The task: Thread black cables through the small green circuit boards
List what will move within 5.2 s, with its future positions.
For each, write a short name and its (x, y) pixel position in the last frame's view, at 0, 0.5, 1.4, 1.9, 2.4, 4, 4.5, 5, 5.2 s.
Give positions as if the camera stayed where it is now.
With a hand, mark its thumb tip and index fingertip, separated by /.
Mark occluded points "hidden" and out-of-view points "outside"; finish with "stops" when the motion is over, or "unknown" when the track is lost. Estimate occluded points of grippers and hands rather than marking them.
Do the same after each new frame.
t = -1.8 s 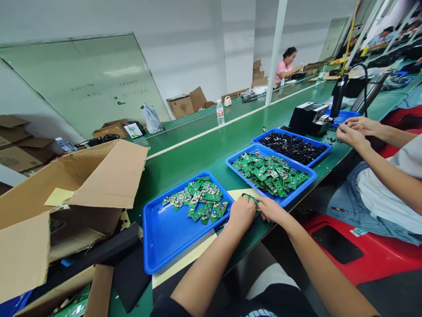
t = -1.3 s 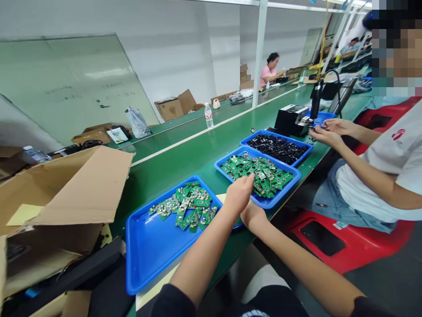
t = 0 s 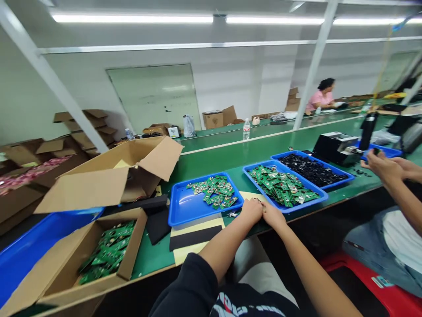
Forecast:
thin black strip: hidden hidden hidden hidden hidden hidden hidden (232, 146) (219, 164)
small green circuit board: hidden hidden hidden hidden hidden hidden hidden (209, 179) (196, 166)
left hand: (264, 215)/(262, 206) (268, 218)/(265, 210) (268, 214)/(265, 206) (271, 208)/(268, 203) (218, 230)/(218, 232) (174, 250)/(176, 249) (217, 194)/(211, 192) (209, 183)/(210, 181) (197, 164)/(199, 164)
right hand: (257, 211)/(259, 206) (263, 213)/(264, 210) (273, 215)/(272, 215) (271, 217)/(272, 217) (271, 222)/(273, 218) unknown

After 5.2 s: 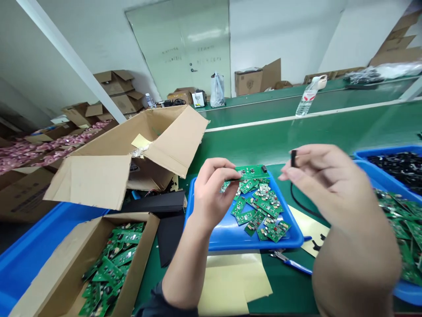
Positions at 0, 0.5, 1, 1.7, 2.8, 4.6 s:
thin black strip: (293, 189) (267, 207) (268, 184) (263, 187) (272, 181) (268, 160)
small green circuit board: (233, 180) (243, 189) (238, 180) (238, 183) (236, 178) (243, 178)
left hand: (234, 174)/(240, 177) (265, 203)/(249, 193) (251, 175)/(241, 183) (240, 178)/(243, 185) (238, 169)/(240, 182) (242, 187)/(249, 167)
right hand: (284, 171)/(292, 159) (255, 178)/(258, 166) (263, 167)/(256, 160) (251, 181)/(239, 151) unknown

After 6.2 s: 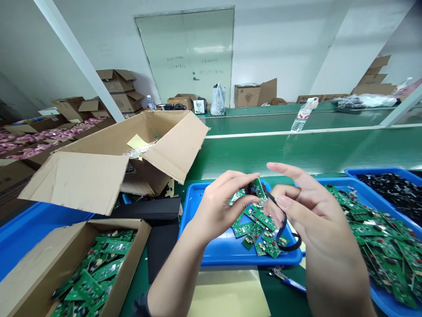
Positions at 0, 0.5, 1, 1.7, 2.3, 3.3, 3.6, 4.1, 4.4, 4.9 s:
thin black strip: (281, 234) (279, 235) (271, 193) (281, 189) (266, 193) (275, 235) (280, 241) (300, 237) (300, 246) (307, 245)
small green circuit board: (257, 189) (258, 191) (254, 199) (250, 203) (257, 199) (250, 188) (256, 190) (260, 190) (259, 189) (261, 196)
left hand: (259, 199)/(262, 178) (260, 202)/(266, 182) (255, 190)/(262, 204) (254, 192)/(255, 210) (256, 196)/(255, 216) (247, 190)/(255, 178) (251, 194)/(260, 179) (261, 201)/(268, 173) (261, 197)/(266, 178) (266, 210)/(273, 182)
right hand: (273, 195)/(267, 168) (265, 198)/(257, 171) (262, 191)/(260, 165) (272, 187)/(263, 188) (271, 191)/(254, 189) (288, 192)/(272, 189) (256, 201)/(257, 216) (263, 197)/(272, 216) (264, 201)/(274, 228) (263, 205)/(274, 225)

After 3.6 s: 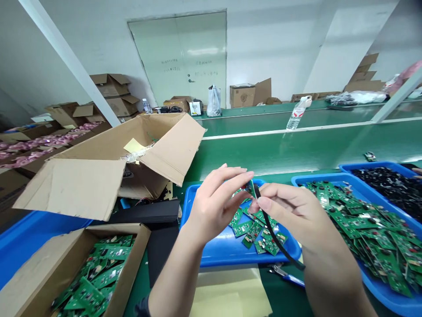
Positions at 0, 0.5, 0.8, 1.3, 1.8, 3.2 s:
thin black strip: (276, 238) (295, 233) (295, 241) (302, 240) (261, 198) hidden
small green circuit board: (251, 189) (255, 189) (254, 188) (257, 195) (257, 203) (356, 214)
left hand: (247, 193)/(255, 178) (257, 200)/(263, 172) (257, 196)/(261, 177) (262, 208)/(267, 180) (258, 199)/(271, 186) (257, 250)/(258, 235)
right hand: (252, 200)/(254, 215) (259, 195)/(268, 213) (260, 200)/(270, 225) (259, 203)/(270, 223) (262, 197)/(273, 214) (335, 211)/(351, 217)

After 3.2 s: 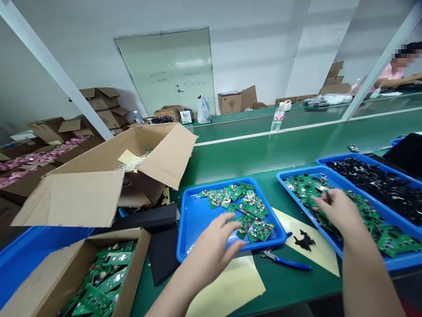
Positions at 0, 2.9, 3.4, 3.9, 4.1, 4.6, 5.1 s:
thin black strip: hidden hidden outside (400, 294) (385, 291) (361, 302) (297, 264)
yellow backing sheet with black strips: hidden hidden outside (235, 293) (227, 279) (234, 272) hidden

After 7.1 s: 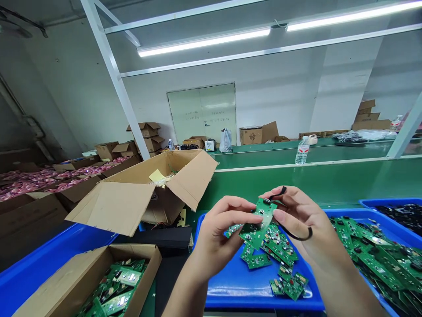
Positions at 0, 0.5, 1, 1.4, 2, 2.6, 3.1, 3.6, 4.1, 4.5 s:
thin black strip: (290, 232) (279, 223) (271, 228) (268, 231) (269, 225) (271, 225) (274, 228) (274, 228) (271, 221) (282, 216)
small green circuit board: (259, 221) (254, 225) (240, 210) (240, 216) (248, 219) (249, 226) (249, 226) (249, 225) (250, 225) (258, 229)
left hand: (249, 228)/(265, 222) (267, 228)/(258, 202) (250, 211)/(248, 210) (251, 210)/(247, 216) (252, 217)/(264, 218) (252, 213)/(264, 218) (253, 212)/(264, 216) (253, 211)/(264, 214) (256, 209)/(263, 224) (263, 218)/(256, 242)
right hand: (272, 209)/(271, 196) (259, 207)/(264, 196) (264, 204)/(256, 186) (263, 214)/(272, 174) (262, 221)/(257, 184) (263, 221)/(257, 184) (264, 221)/(256, 185) (264, 222)/(257, 185) (266, 219)/(260, 182) (272, 215)/(274, 178)

